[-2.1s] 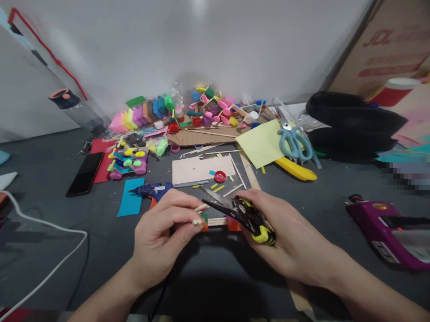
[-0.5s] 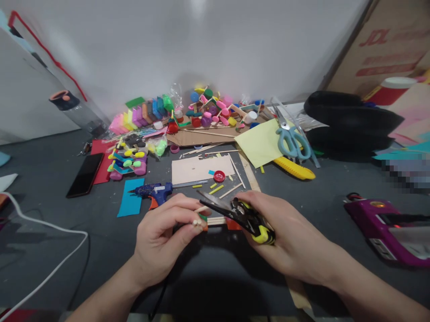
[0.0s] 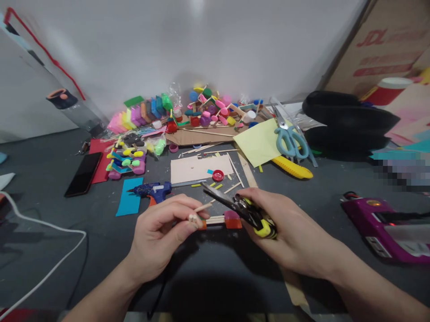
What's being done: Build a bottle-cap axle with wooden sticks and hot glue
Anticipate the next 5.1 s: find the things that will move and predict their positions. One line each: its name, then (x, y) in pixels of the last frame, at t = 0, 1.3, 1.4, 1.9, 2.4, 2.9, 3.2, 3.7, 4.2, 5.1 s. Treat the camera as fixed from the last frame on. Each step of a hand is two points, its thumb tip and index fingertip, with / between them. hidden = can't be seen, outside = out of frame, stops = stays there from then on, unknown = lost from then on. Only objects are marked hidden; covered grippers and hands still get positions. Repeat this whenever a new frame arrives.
black and yellow cutting pliers: (247, 211) (242, 218) (243, 218) (241, 219) (243, 219) (244, 205) (251, 182) (253, 191) stops
long wooden stick: (201, 208) (197, 211) (198, 212) (198, 210) (198, 208) (199, 208) (190, 211) (195, 220) (213, 231) (180, 183)
bunch of short wooden stick pieces: (193, 218) (195, 221) (196, 221) (196, 221) (196, 219) (196, 220) (182, 224) (195, 222) (214, 233) (223, 210)
left hand: (199, 220)/(204, 229) (197, 220)/(205, 226) (197, 221)/(205, 226) (193, 218)/(202, 220) (192, 217)/(201, 220) (193, 218)/(200, 223) (187, 224)/(194, 228) (195, 220)/(202, 226) (208, 230)/(215, 233) (205, 228)/(210, 220)
right hand: (248, 221)/(233, 200) (247, 227)/(229, 210) (248, 226)/(231, 211) (243, 227)/(228, 211) (243, 227)/(228, 207) (241, 213)/(233, 196) (248, 190)/(255, 180) (235, 196)/(233, 190) (212, 236)/(217, 238) (219, 216)/(225, 239)

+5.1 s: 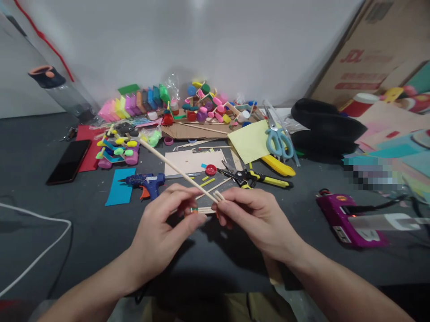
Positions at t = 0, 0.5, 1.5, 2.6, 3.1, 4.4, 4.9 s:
long wooden stick: (179, 171) (186, 184) (186, 183) (212, 190) (191, 160) (234, 191) (238, 194)
bunch of short wooden stick pieces: (218, 197) (205, 218) (209, 219) (206, 218) (195, 201) (206, 214) (207, 218)
left hand: (201, 213)/(206, 206) (208, 204)/(208, 214) (214, 212)/(210, 227) (207, 227)/(200, 244) (202, 204)/(199, 216) (209, 216)/(206, 228) (208, 221)/(204, 236)
right hand: (215, 202)/(219, 223) (204, 228)/(207, 233) (207, 227)/(214, 230) (206, 219)/(209, 226) (212, 201)/(212, 202) (207, 214)/(206, 223) (207, 218)/(212, 229)

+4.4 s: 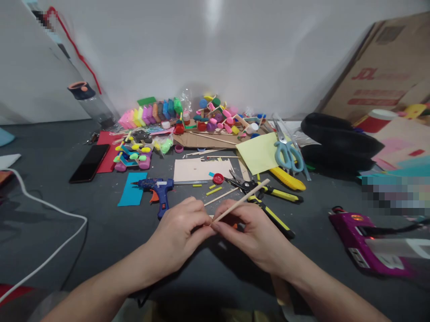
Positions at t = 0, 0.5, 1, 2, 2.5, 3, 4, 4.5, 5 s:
long wooden stick: (241, 201) (244, 204) (257, 216) (257, 197) (232, 200) (223, 167) (233, 190) (231, 195) (234, 191)
bunch of short wooden stick pieces: (212, 222) (213, 226) (216, 239) (218, 228) (216, 223) (206, 203) (218, 224) (220, 231) (218, 227)
left hand: (215, 224)/(211, 236) (213, 229)/(209, 244) (224, 245)/(218, 255) (227, 230)/(223, 245) (220, 226)/(221, 242) (209, 208)/(212, 221) (220, 231)/(227, 239) (225, 237)/(222, 251) (223, 236)/(223, 245)
right hand: (213, 221)/(212, 230) (212, 225)/(217, 237) (214, 235)/(224, 251) (219, 224)/(219, 232) (216, 218)/(220, 227) (226, 194)/(226, 203) (217, 212)/(226, 221) (218, 222)/(226, 227) (215, 220)/(223, 226)

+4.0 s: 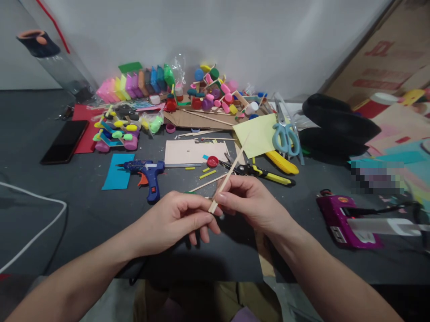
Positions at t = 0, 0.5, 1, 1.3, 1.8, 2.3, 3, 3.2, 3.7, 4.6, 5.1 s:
black and yellow cutting pliers: (251, 171) (251, 171) (251, 171) (251, 171) (253, 180) (266, 175) (262, 215) (253, 217) (245, 216) (241, 216) (240, 217)
long wooden stick: (230, 172) (229, 177) (232, 173) (237, 166) (234, 148) (226, 147) (222, 145) (229, 150) (227, 157) (227, 156) (224, 159)
bunch of short wooden stick pieces: (213, 207) (215, 215) (212, 210) (211, 202) (206, 199) (201, 197) (198, 196) (200, 200) stops
left hand: (215, 214)/(221, 222) (220, 221)/(216, 234) (217, 219)/(216, 227) (219, 207)/(214, 223) (211, 201)/(209, 218) (208, 200)/(204, 221) (201, 200)/(199, 222) (206, 204)/(202, 225) (204, 206)/(200, 229) (204, 206)/(199, 229) (203, 208)/(196, 232)
right hand: (213, 195)/(222, 205) (213, 206)/(221, 211) (210, 204)/(218, 209) (208, 200)/(217, 207) (255, 196)/(262, 177) (271, 196)/(263, 171) (277, 232)/(250, 199) (269, 235)/(240, 203) (257, 235)/(232, 206) stops

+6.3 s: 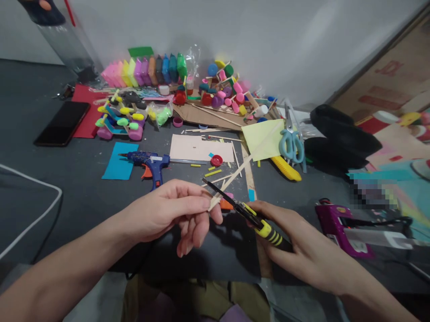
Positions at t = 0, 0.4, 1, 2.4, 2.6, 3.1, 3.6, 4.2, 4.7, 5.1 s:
black and yellow cutting pliers: (253, 217) (254, 218) (261, 213) (238, 199) (238, 200) (240, 202) (236, 201) stops
long wooden stick: (247, 163) (247, 162) (263, 157) (244, 137) (243, 137) (238, 142) (241, 140) (238, 140) stops
bunch of short wooden stick pieces: (214, 203) (216, 200) (218, 204) (199, 174) stops
left hand: (218, 200)/(219, 223) (222, 199)/(218, 223) (228, 212)/(213, 227) (193, 174)/(197, 188) (194, 173)/(195, 191) (198, 176)/(196, 195) (193, 175)/(196, 191) (197, 175)/(193, 197) (197, 177)/(196, 191) (196, 175)/(193, 197)
right hand: (267, 237)/(242, 210) (269, 238)/(242, 207) (270, 234)/(246, 206) (246, 217)/(229, 192) (243, 216)/(228, 192) (245, 217)/(229, 195) (240, 219)/(225, 192) stops

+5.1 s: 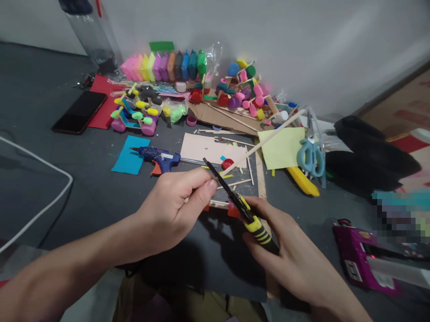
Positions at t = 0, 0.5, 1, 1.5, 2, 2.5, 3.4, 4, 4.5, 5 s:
black and yellow cutting pliers: (246, 213) (246, 213) (248, 213) (251, 216) (257, 215) (280, 179) (288, 181) (288, 181) (281, 186) (281, 187)
long wooden stick: hidden hidden hidden hidden hidden hidden (230, 187) (230, 140) (241, 140) (241, 140)
bunch of short wooden stick pieces: (215, 181) (216, 182) (217, 182) (216, 181) (215, 180) (214, 180) (215, 185) (221, 179) (224, 184) (223, 185)
left hand: (210, 180)/(205, 203) (211, 183)/(204, 208) (214, 182)/(209, 201) (214, 182)/(214, 203) (212, 180)/(210, 203) (209, 180)/(213, 190) (211, 188)/(203, 199) (219, 179)/(223, 188) (222, 183)/(228, 189) (221, 183)/(228, 189)
right hand: (247, 233)/(235, 204) (247, 233)/(236, 202) (248, 231)/(237, 203) (248, 232)/(239, 203) (254, 229)/(244, 201) (276, 187)/(288, 183) (223, 187)/(224, 198) (239, 152)/(229, 152) (276, 200)/(287, 189) (278, 199)/(285, 180)

